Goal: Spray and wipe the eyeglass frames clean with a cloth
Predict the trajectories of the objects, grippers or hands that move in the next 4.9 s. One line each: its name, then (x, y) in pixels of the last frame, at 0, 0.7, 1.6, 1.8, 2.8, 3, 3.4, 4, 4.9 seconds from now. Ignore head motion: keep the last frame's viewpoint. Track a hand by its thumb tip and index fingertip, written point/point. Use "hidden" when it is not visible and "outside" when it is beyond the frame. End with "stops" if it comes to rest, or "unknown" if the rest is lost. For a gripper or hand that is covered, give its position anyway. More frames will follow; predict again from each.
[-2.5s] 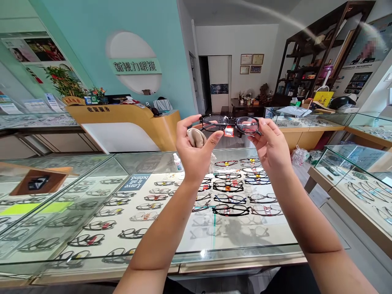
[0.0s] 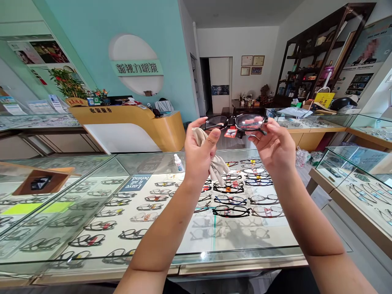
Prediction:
black eyeglasses with red tag: (234, 123) (243, 132) (262, 199) (262, 198) (260, 190) stops
dark blue eyeglasses with light blue tips: (255, 170) (255, 170) (255, 170) (255, 170) (255, 170) (255, 170) (253, 171) (232, 163) (225, 149)
cream cleaning cloth: (209, 155) (219, 181) (203, 140) (203, 140) (205, 141) (204, 140) (203, 143) (203, 144) (206, 149)
left hand: (221, 126)/(207, 121) (230, 133)/(238, 145) (223, 139)/(213, 142) (223, 139)/(213, 142) (222, 142)/(214, 145) (222, 142)/(214, 145) (222, 145)/(213, 147) (222, 144)/(213, 148) (227, 148)/(220, 150)
right hand: (265, 123)/(256, 123) (245, 143)/(241, 142) (264, 190)/(264, 191) (263, 190)/(264, 192) (262, 191)/(263, 193) (263, 180)/(261, 181) (262, 183)/(260, 183) (245, 157)/(236, 158) (235, 154)/(223, 154)

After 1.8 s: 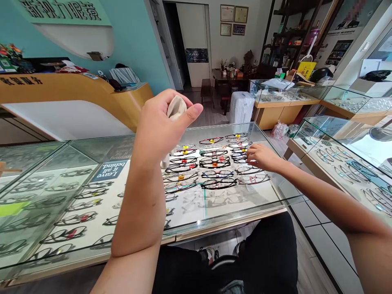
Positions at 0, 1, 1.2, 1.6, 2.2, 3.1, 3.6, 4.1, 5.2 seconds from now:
dark blue eyeglasses with light blue tips: (239, 145) (239, 145) (239, 145) (238, 143) (211, 126) (200, 109) (199, 102) (200, 102) (218, 96)
cream cleaning cloth: (176, 109) (184, 103) (182, 99) (180, 95) (149, 100) (163, 103) (157, 97) (163, 98) hidden
left hand: (201, 107)/(190, 112) (201, 111)/(192, 116) (201, 111)/(191, 115) (202, 114)/(191, 119) (200, 114)/(190, 120) (208, 118)/(200, 122) (206, 112)/(197, 108) (212, 110)/(197, 108) (185, 96)/(186, 96)
right hand: (248, 162)/(248, 164) (247, 163)/(247, 165) (247, 153)/(246, 154) (247, 156)/(244, 156) (229, 129)/(220, 130) (218, 125)/(204, 126) (208, 110)/(210, 114) (206, 105)/(212, 115) (220, 96)/(221, 107)

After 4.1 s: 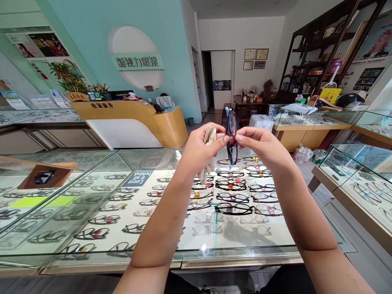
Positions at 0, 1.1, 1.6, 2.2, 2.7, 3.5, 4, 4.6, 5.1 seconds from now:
dark blue eyeglasses with light blue tips: (232, 139) (243, 133) (253, 118) (261, 111) (262, 113) (252, 120) (244, 144) (231, 170) (225, 173)
cream cleaning cloth: (209, 140) (203, 134) (228, 149) (184, 173) (162, 189) (158, 189) stops
small white spray bottle: (178, 155) (178, 155) (178, 155) (178, 155) (178, 155) (178, 163) (179, 164) (206, 176) (211, 174)
left hand: (237, 139)/(223, 136) (215, 127)/(216, 127) (245, 147)/(241, 147) (195, 138)/(190, 141) (168, 171)/(166, 171) (184, 163)/(181, 160) (189, 151)/(194, 153) (210, 158)/(215, 174) (220, 167)/(216, 175)
right hand: (233, 137)/(236, 143) (245, 130)/(244, 136) (257, 118)/(256, 124) (264, 108)/(261, 115) (264, 112)/(263, 117) (253, 115)/(252, 123) (245, 143)/(246, 147) (231, 169)/(234, 173) (225, 176)/(228, 179)

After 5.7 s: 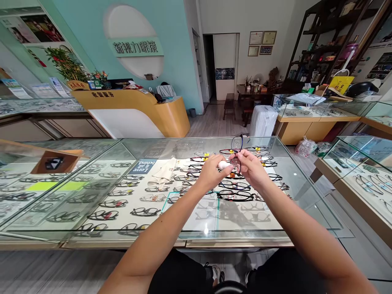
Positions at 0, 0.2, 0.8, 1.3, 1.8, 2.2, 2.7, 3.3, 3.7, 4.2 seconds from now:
dark blue eyeglasses with light blue tips: (236, 153) (238, 152) (240, 152) (240, 152) (240, 153) (240, 153) (242, 147) (238, 113) (241, 117) (245, 116)
cream cleaning cloth: (163, 171) (163, 171) (163, 171) (163, 171) (167, 169) (163, 168) hidden (219, 142) (228, 147) (241, 144)
small white spray bottle: (224, 165) (210, 153) (151, 154) (148, 155) stops
left hand: (234, 165)/(225, 169) (215, 150)/(211, 157) (159, 154)/(155, 154) (153, 152)/(138, 148) (174, 165)/(167, 162) (168, 157)/(164, 159) (176, 132)/(175, 134) (226, 119)/(214, 122) (239, 119)/(228, 133) (248, 124)/(231, 124)
right hand: (238, 152)/(239, 157) (239, 152)/(240, 156) (243, 149)/(241, 152) (243, 150)/(240, 153) (242, 149)/(240, 153) (242, 150)/(240, 153) (245, 144)/(243, 148) (236, 104)/(236, 111) (240, 107)/(240, 114) (244, 105)/(238, 115)

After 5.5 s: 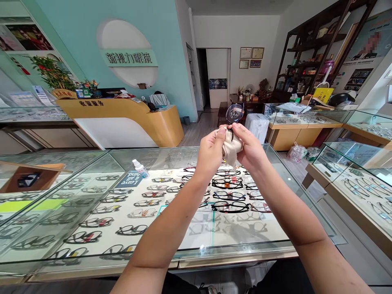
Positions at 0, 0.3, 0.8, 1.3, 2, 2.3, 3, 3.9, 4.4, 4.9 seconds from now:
dark blue eyeglasses with light blue tips: (233, 126) (235, 126) (224, 139) (223, 142) (221, 144) (222, 145) (225, 143) stops
cream cleaning cloth: (231, 149) (224, 153) (214, 149) (217, 148) (217, 141) (216, 145) (220, 150) (222, 149) (219, 150) (218, 151)
left hand: (229, 125)/(233, 135) (224, 126)/(223, 140) (210, 118)/(213, 137) (222, 125)/(218, 135) (225, 122)/(220, 133) (218, 118)/(217, 136) (233, 140)/(219, 137) (227, 137)/(221, 135) (227, 127)/(219, 136) (219, 122)/(218, 137)
right hand: (231, 122)/(230, 130) (237, 119)/(234, 126) (225, 135)/(225, 141) (222, 139)/(225, 146) (223, 142)/(218, 152) (221, 144)/(218, 152) (225, 141)/(224, 149) (227, 139)/(226, 148) (222, 141)/(223, 150) (223, 140)/(222, 149)

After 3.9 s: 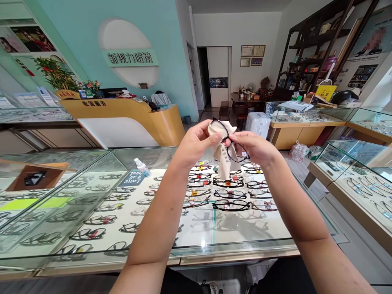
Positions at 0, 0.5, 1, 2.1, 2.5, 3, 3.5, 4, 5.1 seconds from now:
dark blue eyeglasses with light blue tips: (227, 140) (224, 141) (225, 141) (224, 141) (230, 134) (233, 130) (246, 118) (259, 111) (270, 109)
cream cleaning cloth: (222, 147) (219, 148) (219, 149) (216, 150) (215, 138) (222, 143) (229, 147) (241, 146) (237, 148)
left hand: (227, 135)/(222, 133) (227, 124)/(219, 134) (219, 120)/(218, 135) (215, 118)/(214, 137) (200, 109)/(213, 121) unknown
right hand: (227, 137)/(226, 146) (222, 139)/(223, 148) (223, 138)/(223, 147) (222, 138)/(221, 147) (231, 128)/(228, 138) (235, 125)/(231, 134) (248, 112)/(244, 120) (261, 101)/(254, 112) (273, 99)/(269, 106)

